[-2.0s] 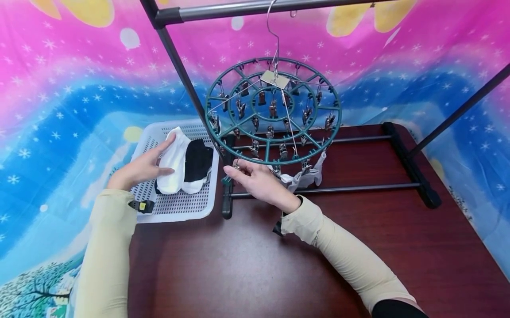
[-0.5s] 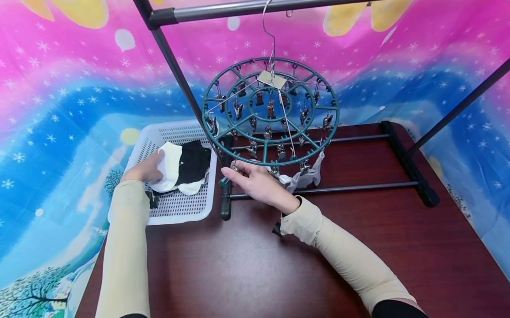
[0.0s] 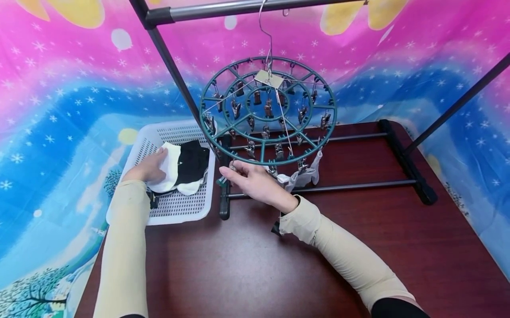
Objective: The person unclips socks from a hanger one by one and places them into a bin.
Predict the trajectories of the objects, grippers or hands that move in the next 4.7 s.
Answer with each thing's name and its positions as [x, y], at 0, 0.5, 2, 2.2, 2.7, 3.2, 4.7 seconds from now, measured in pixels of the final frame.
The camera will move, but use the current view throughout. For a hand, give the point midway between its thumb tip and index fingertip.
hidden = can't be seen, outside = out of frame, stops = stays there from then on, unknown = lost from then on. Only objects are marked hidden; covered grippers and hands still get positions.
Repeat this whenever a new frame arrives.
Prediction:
white ankle sock: [285, 181] [285, 181] [271, 193] [270, 197] [249, 213] [240, 215] [238, 216]
left hand: [165, 161] [167, 161] [268, 196] [266, 202] [244, 205] [236, 205] [236, 208]
right hand: [230, 176] [226, 192] [318, 134] [314, 138] [306, 146] [297, 148] [251, 176]

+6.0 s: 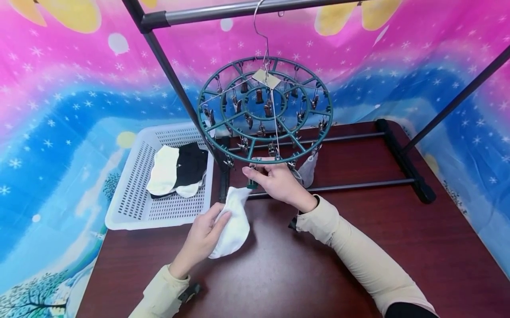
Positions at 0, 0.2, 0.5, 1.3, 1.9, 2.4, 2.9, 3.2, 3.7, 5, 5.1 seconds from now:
white ankle sock: [232, 224] [222, 222] [205, 211] [177, 165] [181, 154] [191, 159] [190, 162] stops
left hand: [232, 214] [222, 207] [199, 190] [182, 156] [185, 151] [193, 154] [190, 162] stops
right hand: [249, 176] [251, 176] [252, 178] [252, 178] [251, 179] [251, 179] [252, 180] [252, 180] [251, 180] [262, 180] [272, 175]

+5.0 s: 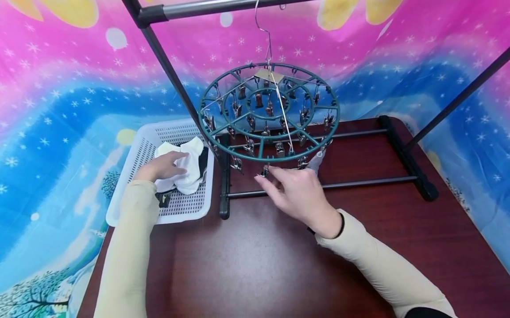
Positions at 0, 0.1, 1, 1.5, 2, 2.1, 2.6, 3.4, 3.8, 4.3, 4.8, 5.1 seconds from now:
gray ankle sock: hidden hidden [299, 177] [299, 177] [264, 205] [254, 202] [242, 204] [241, 207] stops
left hand: [189, 163] [189, 163] [218, 183] [264, 190] [259, 191] [254, 190] [238, 192] [236, 200] stops
right hand: [263, 179] [273, 173] [320, 129] [295, 144] [279, 155] [280, 155] [285, 147] [265, 180] stops

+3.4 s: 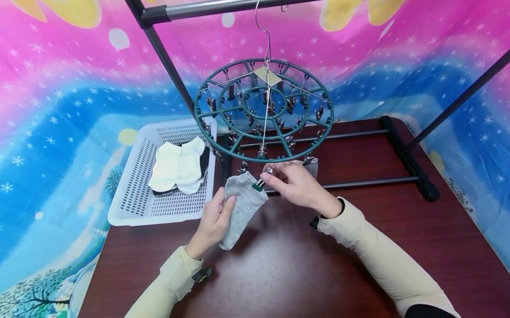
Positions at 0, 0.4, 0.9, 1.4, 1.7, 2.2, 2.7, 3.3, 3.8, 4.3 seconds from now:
gray ankle sock: [242, 207] [242, 206] [240, 207] [239, 207] [239, 207] [232, 208] [219, 203] [184, 177] [180, 166] [183, 155]
left hand: [237, 200] [237, 200] [236, 199] [235, 200] [235, 200] [230, 201] [215, 197] [178, 166] [164, 139] [177, 135]

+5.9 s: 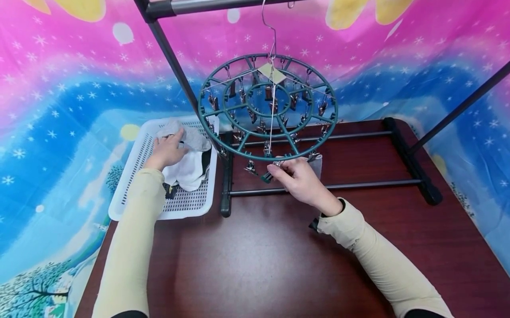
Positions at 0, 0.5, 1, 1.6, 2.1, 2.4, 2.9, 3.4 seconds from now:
left hand: [187, 136] [180, 147] [172, 152] [173, 156] [176, 157] stops
right hand: [277, 177] [278, 177] [277, 175] [276, 180] [273, 197] [274, 169] [295, 155] unknown

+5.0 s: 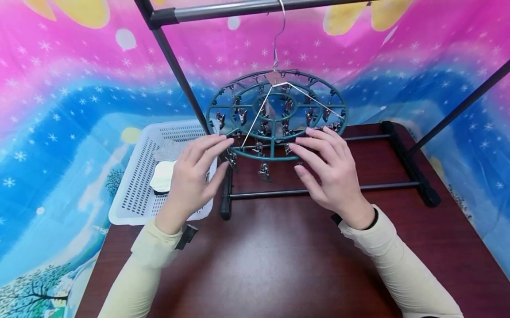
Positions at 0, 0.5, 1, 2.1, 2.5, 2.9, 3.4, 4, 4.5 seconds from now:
gray ankle sock: [269, 113] [269, 113] [269, 113] [269, 113] [269, 113] [269, 113] [243, 181] [238, 192] [225, 209]
left hand: [232, 151] [225, 148] [256, 170] [240, 155] [229, 151] [231, 153] [246, 170] [234, 184] [226, 192]
right hand: [298, 153] [322, 137] [341, 116] [343, 114] [344, 111] [340, 107] [338, 103] [345, 100] [304, 147]

